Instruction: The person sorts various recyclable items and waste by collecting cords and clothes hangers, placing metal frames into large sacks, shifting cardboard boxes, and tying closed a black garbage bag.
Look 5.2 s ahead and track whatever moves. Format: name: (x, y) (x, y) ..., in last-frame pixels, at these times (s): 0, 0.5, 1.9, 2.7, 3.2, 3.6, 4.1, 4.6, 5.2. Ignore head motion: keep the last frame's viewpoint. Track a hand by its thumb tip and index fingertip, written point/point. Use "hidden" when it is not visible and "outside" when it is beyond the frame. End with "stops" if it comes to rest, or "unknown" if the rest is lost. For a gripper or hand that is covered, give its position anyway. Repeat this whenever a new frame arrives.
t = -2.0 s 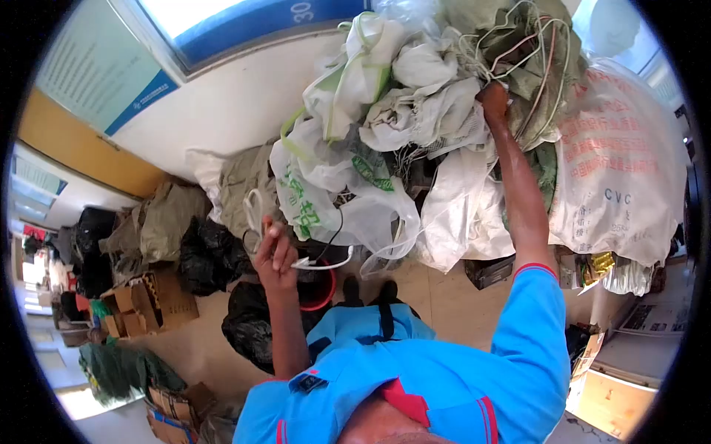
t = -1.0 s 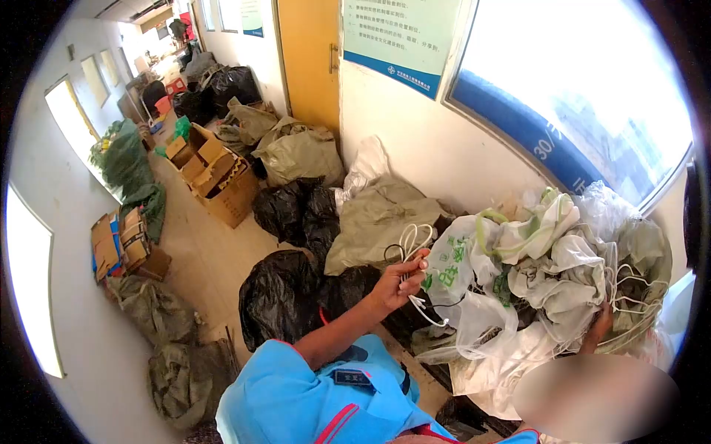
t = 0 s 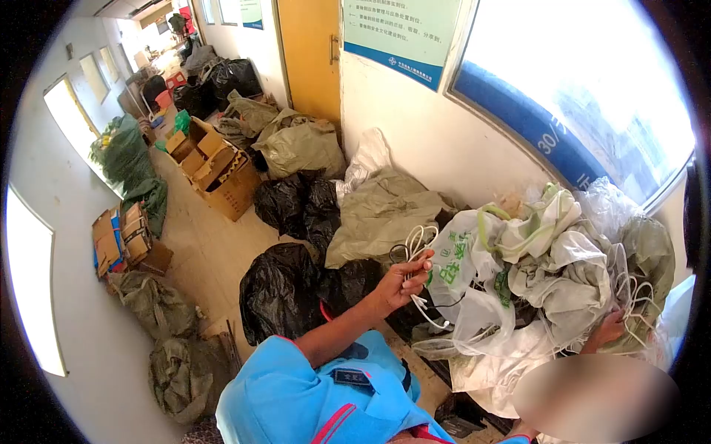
bundle of white and black cords: (417, 255) (420, 252) (476, 267) (475, 298) (487, 309) (488, 308) (487, 307) (479, 299) (471, 284)
bunch of wire clothes hangers: (633, 305) (635, 343) (505, 348) (511, 341) (513, 331) (513, 317) (508, 313) (511, 317) (512, 322)
left hand: (419, 261)/(430, 254) (418, 255)/(431, 249) (484, 273)/(496, 267) (481, 305)/(489, 310) (491, 330)/(490, 331) (485, 329)/(492, 326) (488, 323)/(486, 332) (488, 313)/(490, 323) (477, 286)/(477, 305)
right hand: (622, 307)/(615, 312) (648, 329)/(643, 320) (506, 335)/(486, 323) (493, 334)/(482, 333) (480, 339)/(473, 340) (477, 333)/(469, 339) (475, 334)/(470, 342) (490, 328)/(486, 323) (499, 329)/(482, 329)

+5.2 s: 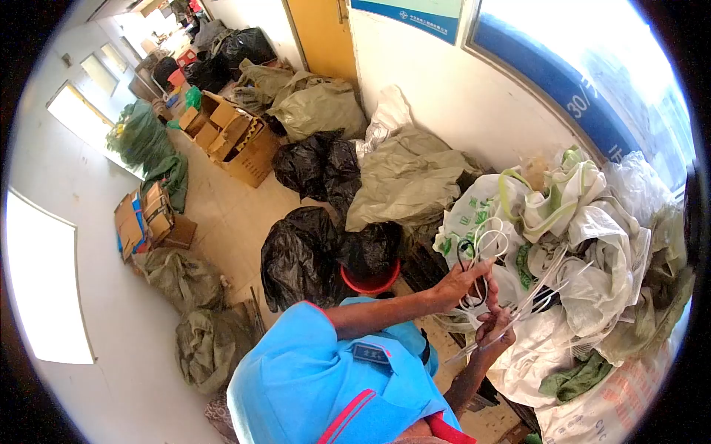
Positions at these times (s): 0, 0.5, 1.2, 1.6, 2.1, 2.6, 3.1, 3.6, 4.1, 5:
bundle of white and black cords: (481, 258) (472, 248) (482, 250) (483, 306) (480, 304) (477, 263) (465, 277) (473, 245) (492, 260) (497, 261)
bunch of wire clothes hangers: (524, 304) (519, 299) (524, 293) (544, 302) (534, 301) (522, 301) (508, 303) (526, 319) (556, 300) (571, 297)
white plastic bag with green print: (478, 231) (478, 231) (478, 231) (478, 231) (478, 231) (478, 231) (478, 231) (478, 231) (510, 259) (498, 279)
left hand: (487, 261)/(486, 282) (479, 246)/(472, 272) (485, 256)/(471, 281) (471, 312)/(439, 321) (469, 320)/(439, 327) (480, 277)/(486, 292) (483, 288)/(484, 290) (468, 255)/(471, 261) (483, 276)/(480, 273) (501, 248)/(501, 247)
right hand: (509, 310)/(492, 308) (502, 308)/(488, 303) (492, 304)/(481, 304) (527, 309)/(522, 296) (500, 313)/(491, 308) (481, 308)/(483, 300) (473, 306)/(474, 299) (505, 329)/(515, 322) (511, 318)/(530, 308) (530, 304)/(537, 295)

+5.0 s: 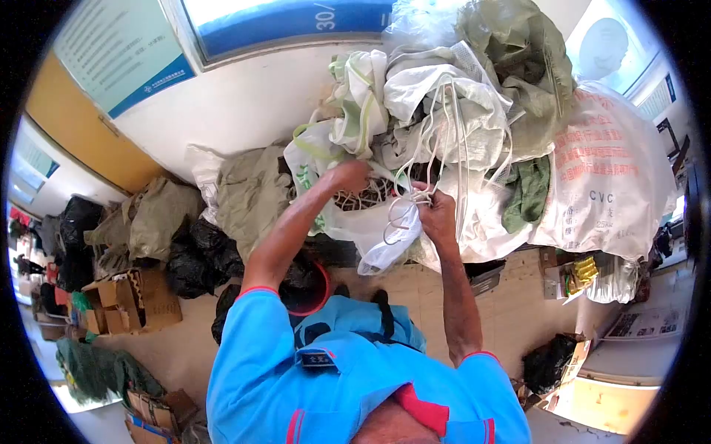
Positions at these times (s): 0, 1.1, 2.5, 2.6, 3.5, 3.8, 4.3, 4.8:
bunch of wire clothes hangers: (444, 155) (439, 162) (505, 214) (501, 254) outside outside outside outside
white plastic bag with green print: (361, 211) (348, 188) (335, 191) stops
white cloth bag with green trim: (358, 102) (280, 108) (253, 179) stops
left hand: (356, 181)/(356, 181) (383, 179)/(377, 158) (321, 312)/(318, 307) (325, 341)/(321, 335) outside outside outside outside
right hand: (416, 196)/(415, 184) (422, 194)/(420, 185) (513, 262)/(517, 242) (506, 268)/(490, 270) outside outside outside/(262, 441) (255, 432)/(256, 432)

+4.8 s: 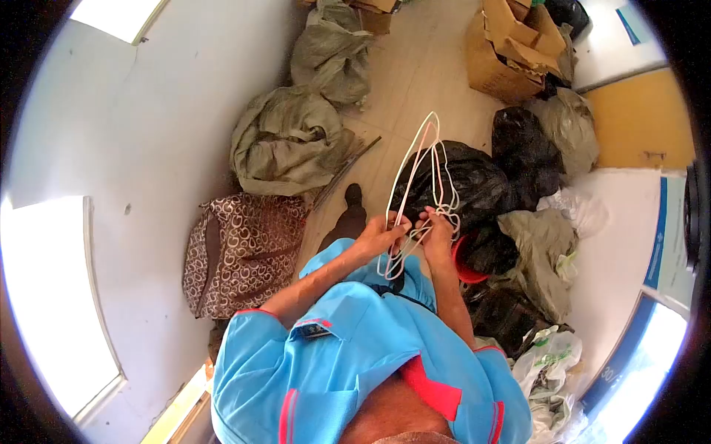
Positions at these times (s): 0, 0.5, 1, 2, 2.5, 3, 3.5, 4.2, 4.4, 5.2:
bunch of wire clothes hangers: (420, 194) (385, 138) (370, 124) (388, 148) (387, 147) (386, 147) (396, 126) (425, 58) (434, 47) (412, 32)
left hand: (408, 227)/(407, 228) (359, 155)/(366, 169) (345, 145)/(352, 160) (300, 123)/(294, 132) (332, 89)/(324, 82) (308, 92)/(293, 83) (278, 140)/(277, 140) (346, 40)/(341, 52) (339, 52)/(336, 61) (287, 47)/(287, 50)
right hand: (431, 212)/(426, 209) (393, 160)/(391, 159) (363, 157)/(365, 160) (393, 166)/(392, 171) (393, 165)/(395, 169) (390, 164)/(390, 169) (395, 147)/(395, 150) (428, 67)/(428, 72) (436, 54)/(437, 58) (420, 37)/(420, 39)

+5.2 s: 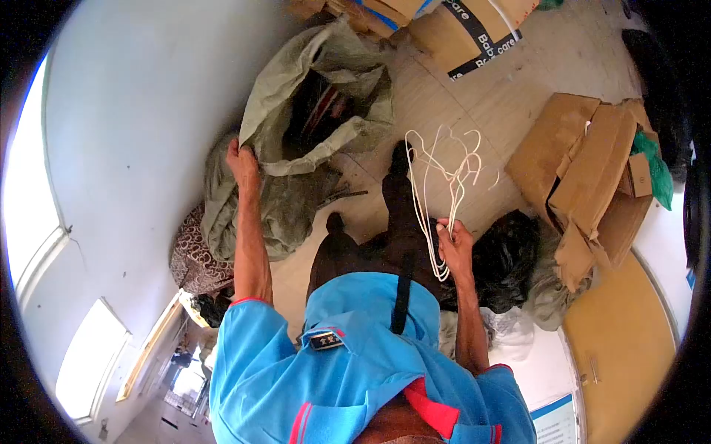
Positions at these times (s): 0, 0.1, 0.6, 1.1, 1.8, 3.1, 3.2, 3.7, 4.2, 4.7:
bunch of wire clothes hangers: (442, 194) (440, 189) (349, 196) (329, 119) (301, 126) hidden hidden hidden hidden hidden
large green woven sack: (267, 205) (267, 205) (267, 205) (267, 205) (267, 205) (267, 205) (267, 205) (267, 205) (267, 205) (249, 205)
smaller green woven sack: (320, 100) (316, 105) (313, 118) (309, 111) (306, 104) (294, 116) (307, 112) (305, 118) (288, 111) (288, 111)
left hand: (241, 145)/(244, 139) (241, 153)/(244, 144) (238, 155)/(239, 144) (234, 157)/(238, 147) (227, 143)/(229, 131) (224, 146)/(221, 135) (223, 148)/(220, 137) (224, 149)/(222, 139) (237, 219)/(237, 216) (265, 241)/(256, 249)
right hand: (440, 227)/(440, 224) (436, 224)/(436, 220) (363, 221)/(378, 228) (333, 137)/(348, 146) (306, 150)/(313, 150) (296, 134)/(306, 136) (313, 149)/(327, 151) (353, 203)/(370, 193) (334, 142)/(345, 129) (260, 234)/(251, 205)

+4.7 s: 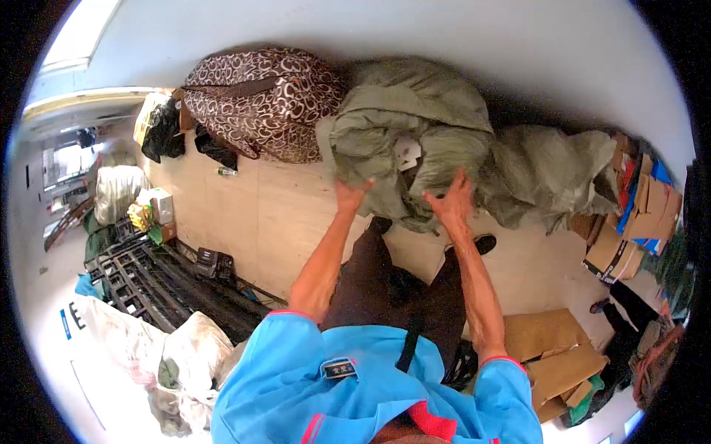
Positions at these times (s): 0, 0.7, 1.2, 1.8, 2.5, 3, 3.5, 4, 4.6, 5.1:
large green woven sack: (407, 142) (403, 144) (411, 155) (411, 155) (420, 160) (382, 159) (311, 163) (359, 144) (351, 118) (411, 115)
left hand: (368, 181)/(338, 171) (336, 191)/(340, 181) (299, 199)/(303, 178) (387, 194)/(398, 188) (493, 181)/(502, 162) (420, 218)/(440, 186) (255, 210)/(273, 170) (237, 275)/(241, 274) (295, 182)/(304, 143) (312, 13)/(325, 18)
right hand: (427, 192)/(461, 167) (436, 172)/(455, 153) (512, 191)/(510, 190) (496, 212)/(498, 211) (492, 218)/(490, 211) (479, 235)/(479, 226) (359, 185)/(373, 174) (401, 160)/(405, 165) (248, 153)/(258, 149) (360, 284)/(359, 281)

